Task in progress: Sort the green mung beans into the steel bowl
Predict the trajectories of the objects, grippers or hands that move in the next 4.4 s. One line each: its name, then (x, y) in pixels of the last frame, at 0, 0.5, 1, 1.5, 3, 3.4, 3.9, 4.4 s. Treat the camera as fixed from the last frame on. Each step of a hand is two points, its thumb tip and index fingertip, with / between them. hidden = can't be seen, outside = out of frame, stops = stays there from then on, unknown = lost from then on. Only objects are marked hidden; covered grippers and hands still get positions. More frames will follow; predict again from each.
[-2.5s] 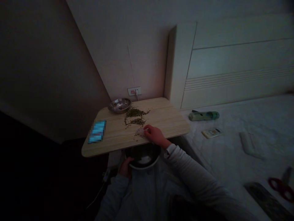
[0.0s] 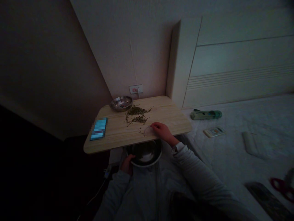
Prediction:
clear plastic protractor: (148, 131) (147, 134) (149, 128) (148, 124) (139, 129) (139, 134) (142, 131) (142, 136)
right hand: (153, 127)/(150, 127) (151, 129)/(149, 130) (153, 124)/(151, 125) (151, 121)/(149, 121) (142, 125)/(140, 125) (140, 128)/(138, 129) (146, 126)/(144, 127) (146, 131)/(143, 131)

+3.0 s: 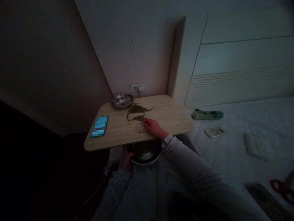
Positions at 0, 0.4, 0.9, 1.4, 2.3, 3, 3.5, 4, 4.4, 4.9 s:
clear plastic protractor: (140, 128) (140, 132) (143, 130) (143, 134) (144, 130) (144, 131) (144, 131) (143, 132) (143, 133) (142, 134)
right hand: (143, 123)/(141, 124) (141, 127)/(139, 127) (147, 125)/(145, 125) (146, 129)/(144, 130) (148, 126)/(146, 127) (148, 127)/(146, 127) (148, 127)/(146, 127) (147, 128)/(145, 128) stops

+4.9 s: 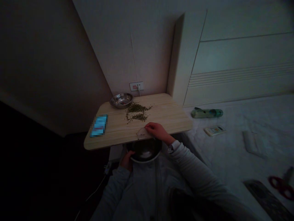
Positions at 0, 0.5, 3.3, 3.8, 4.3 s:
clear plastic protractor: (142, 133) (144, 129) (144, 131) (144, 132) (147, 128)
right hand: (146, 128)/(145, 129) (147, 127)/(147, 127) (147, 127)/(146, 128) (147, 128)/(145, 129) (150, 123)/(149, 125)

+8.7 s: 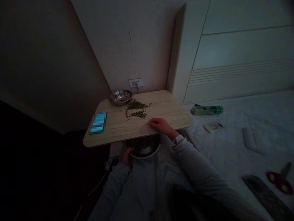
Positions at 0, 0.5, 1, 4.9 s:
clear plastic protractor: (146, 129) (146, 129) (139, 128) (159, 116)
large steel bowl: (143, 145) (143, 144) (143, 146) (147, 153)
right hand: (149, 124)/(148, 125) (149, 123)/(149, 125) (143, 124)/(143, 124) (162, 116)/(162, 109)

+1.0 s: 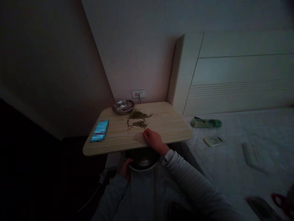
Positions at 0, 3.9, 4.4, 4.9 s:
clear plastic protractor: (140, 138) (160, 127) (166, 135) (165, 136)
large steel bowl: (143, 157) (146, 165) (149, 165) (146, 165)
left hand: (134, 159)/(134, 159) (134, 165)/(137, 157) (136, 166)/(137, 159) (132, 167)/(135, 163)
right hand: (144, 134)/(144, 134) (163, 127)/(163, 120) (168, 144)/(166, 140) (168, 144)/(167, 141)

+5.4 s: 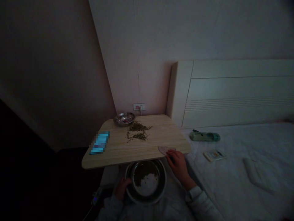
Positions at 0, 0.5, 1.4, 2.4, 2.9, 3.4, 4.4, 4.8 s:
clear plastic protractor: (166, 150) (166, 150) (166, 150) (155, 133) (152, 132) (150, 135) (148, 141) (146, 143)
right hand: (168, 157)/(167, 154) (168, 158)/(167, 154) (168, 158)/(167, 154) (158, 133)/(157, 131) (155, 134)/(155, 131) (154, 136)/(153, 133) (152, 141)/(151, 138) (151, 143)/(150, 141)

